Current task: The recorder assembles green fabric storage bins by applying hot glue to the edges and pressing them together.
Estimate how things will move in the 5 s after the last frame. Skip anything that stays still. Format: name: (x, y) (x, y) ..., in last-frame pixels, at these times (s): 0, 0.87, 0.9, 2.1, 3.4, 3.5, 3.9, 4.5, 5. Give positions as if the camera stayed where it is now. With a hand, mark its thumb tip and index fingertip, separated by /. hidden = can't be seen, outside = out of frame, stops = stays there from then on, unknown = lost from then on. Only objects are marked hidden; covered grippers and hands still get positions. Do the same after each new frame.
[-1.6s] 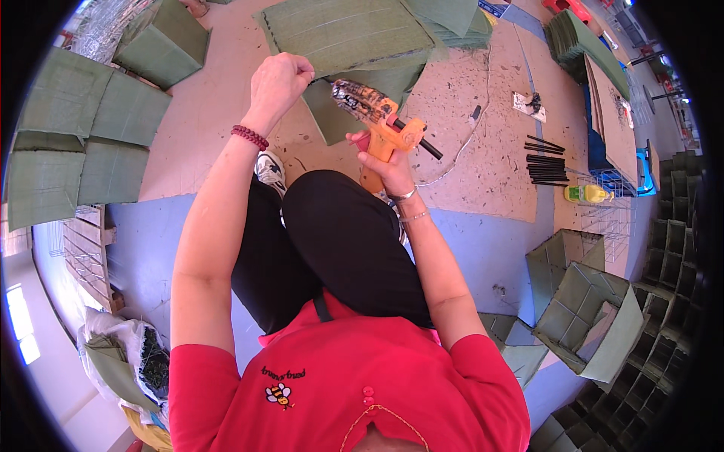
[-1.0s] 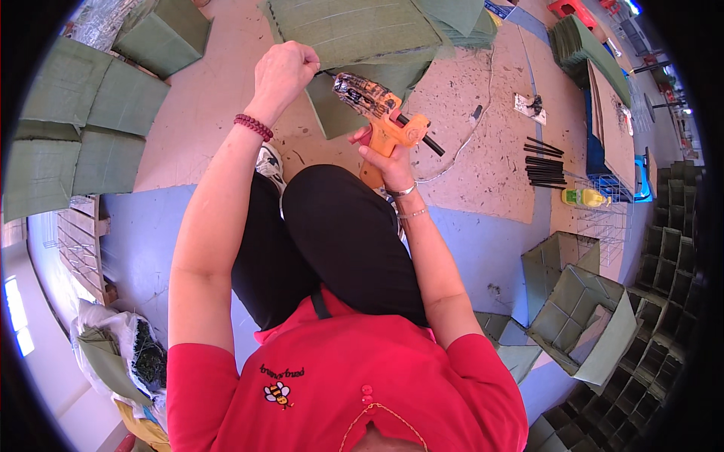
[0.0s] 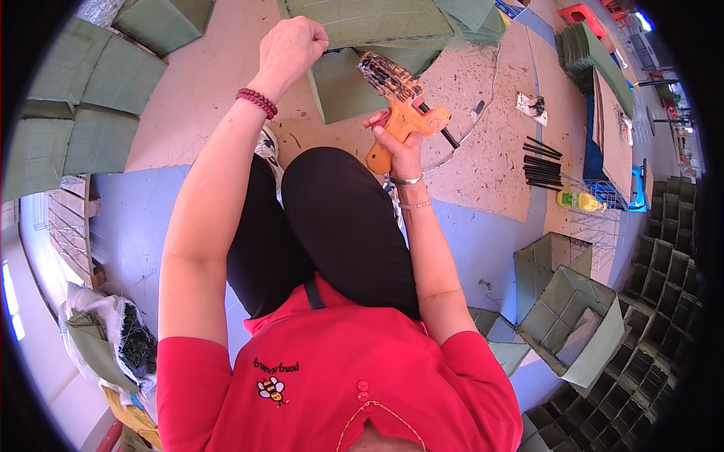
orange hot glue gun: (403, 104) (400, 106) (401, 105) (464, 215) (474, 208) stops
left hand: (321, 42)/(318, 40) (319, 44)/(317, 42) (319, 44)/(316, 42) (328, 69)/(336, 76) (336, 71)/(339, 80) (326, 75)/(330, 85) (320, 71)/(322, 82) (309, 77)/(306, 93) (313, 77)/(302, 87)
right hand: (376, 130)/(384, 113) (374, 131)/(380, 114) (377, 131)/(382, 114) (454, 217)/(450, 225) (363, 64)/(360, 69) (360, 67)/(357, 73) (349, 64)/(347, 69) (364, 60)/(362, 68) (377, 58)/(379, 70)

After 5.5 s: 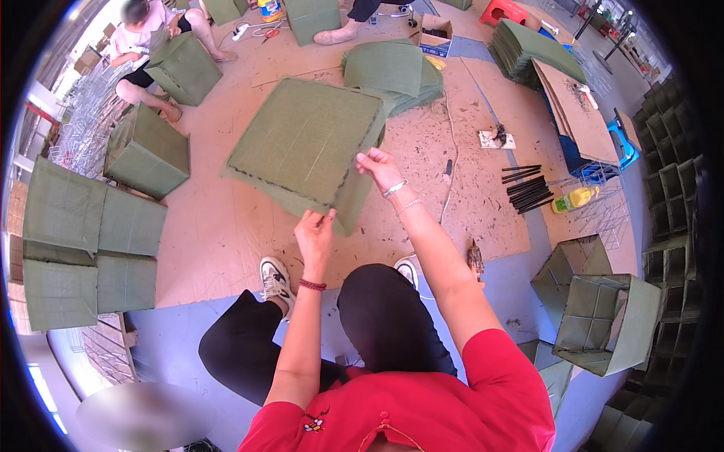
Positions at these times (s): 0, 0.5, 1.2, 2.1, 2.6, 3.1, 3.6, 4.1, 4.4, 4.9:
orange hot glue gun: (476, 266) (476, 266) (473, 268) (401, 190) (403, 186) (389, 220) (396, 206) (406, 173) (427, 151) (425, 134)
green fabric storage bin: (308, 149) (323, 146) (315, 150) (314, 147) (313, 148) (314, 147) (314, 145) (310, 147) (319, 142) (316, 143)
left hand: (331, 214)/(323, 223) (338, 212)/(335, 210) (340, 208)/(335, 214) (349, 210)/(343, 218) (350, 208)/(344, 215) stops
right hand: (358, 155)/(361, 161) (435, 228)/(436, 230) (460, 273)/(473, 277) (400, 218)/(410, 207) (407, 215)/(419, 201) (399, 248)/(410, 228) (400, 238)/(413, 221) (404, 201)/(413, 192) (424, 177)/(433, 172) (415, 162)/(431, 155)

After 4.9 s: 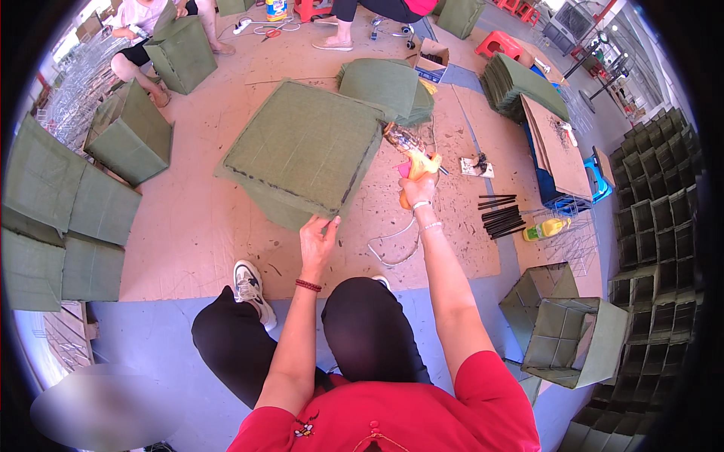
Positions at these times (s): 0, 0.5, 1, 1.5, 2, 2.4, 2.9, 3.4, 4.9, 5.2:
orange hot glue gun: (415, 156) (417, 149) (395, 206) (396, 219) (392, 221) (402, 206) (445, 256) (456, 277) (448, 279) (448, 279)
green fabric storage bin: (303, 153) (302, 153) (300, 154) (304, 155) (307, 154) (307, 154) (307, 154) (307, 154) (380, 187) (378, 188)
left hand: (335, 221)/(331, 224) (336, 221)/(328, 227) (334, 219)/(327, 225) (335, 219)/(329, 224) (321, 227)/(321, 225) (302, 247)/(292, 244) (282, 251)/(282, 248) (219, 190)/(230, 187) (283, 197)/(291, 200) (280, 185)/(284, 190)
right hand: (399, 182)/(414, 176) (404, 176)/(419, 171) (389, 233)/(405, 216) (388, 249)/(401, 231) (385, 250)/(400, 234) (388, 233)/(402, 220) (422, 264)/(434, 257) (438, 277)/(452, 274) (431, 177)/(445, 166) (437, 184)/(449, 176)

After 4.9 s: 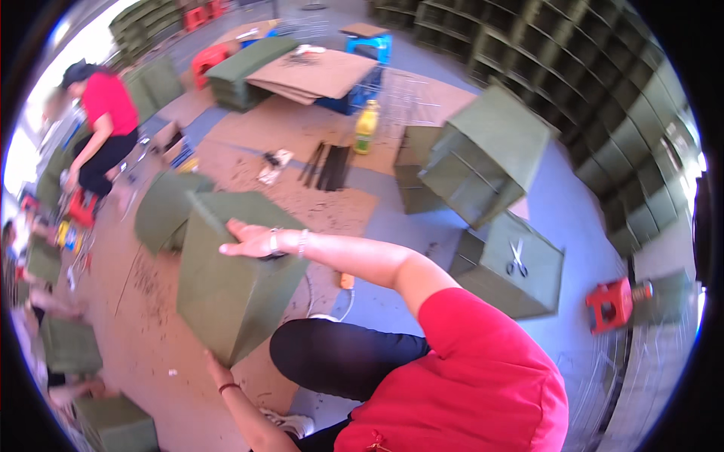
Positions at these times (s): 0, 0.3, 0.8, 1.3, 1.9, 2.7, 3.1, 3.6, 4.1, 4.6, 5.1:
green fabric storage bin: (235, 269) (235, 272) (183, 317) (153, 337) (171, 340) (181, 336) (177, 349) (176, 353) (177, 363) (173, 353) (174, 341)
black-handled scissors: (517, 260) (517, 260) (517, 260) (517, 260) (513, 263) (436, 310) (379, 226) (366, 217) (372, 230) (372, 221) (372, 221)
left hand: (203, 350)/(211, 343) (192, 347)/(200, 344) (133, 379)/(141, 377) (116, 364)/(113, 365) (132, 367)/(128, 368) (138, 364)/(139, 369) (138, 373)/(138, 379) (136, 376)/(137, 383) (135, 387)/(138, 394) (133, 380)/(136, 386) (136, 367)/(140, 376)
right hand: (221, 248)/(230, 219) (227, 249)/(241, 220) (239, 263)/(230, 270) (432, 248)/(431, 247) (504, 274)/(516, 275) (436, 310)/(434, 315) (386, 246)/(394, 235) (370, 235)/(378, 225) (376, 241)/(383, 238) (415, 243)/(417, 235) (453, 218)/(457, 208)

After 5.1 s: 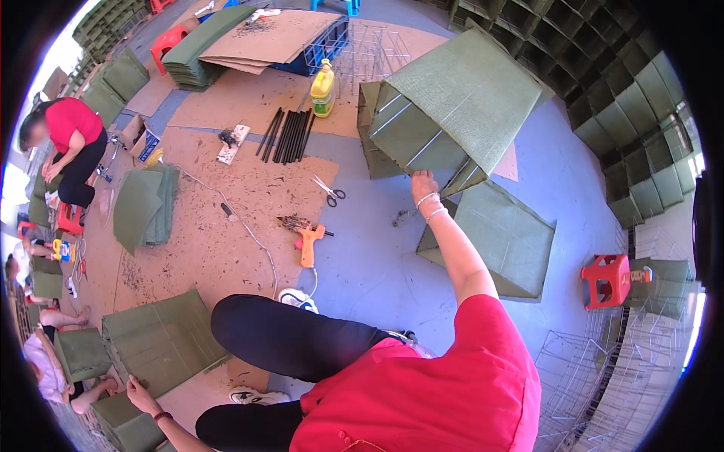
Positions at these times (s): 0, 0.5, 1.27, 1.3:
green fabric storage bin: (162, 341) (159, 349) (169, 323) (169, 325)
green fabric storage bin: (455, 111) (447, 77) (438, 68) (442, 63)
left hand: (130, 375)/(136, 381) (131, 382)/(140, 392) (155, 355)/(163, 363) (154, 356)/(161, 364)
right hand: (413, 182)/(417, 171) (402, 124)/(404, 115) (411, 117)/(413, 105) (415, 109)/(418, 98)

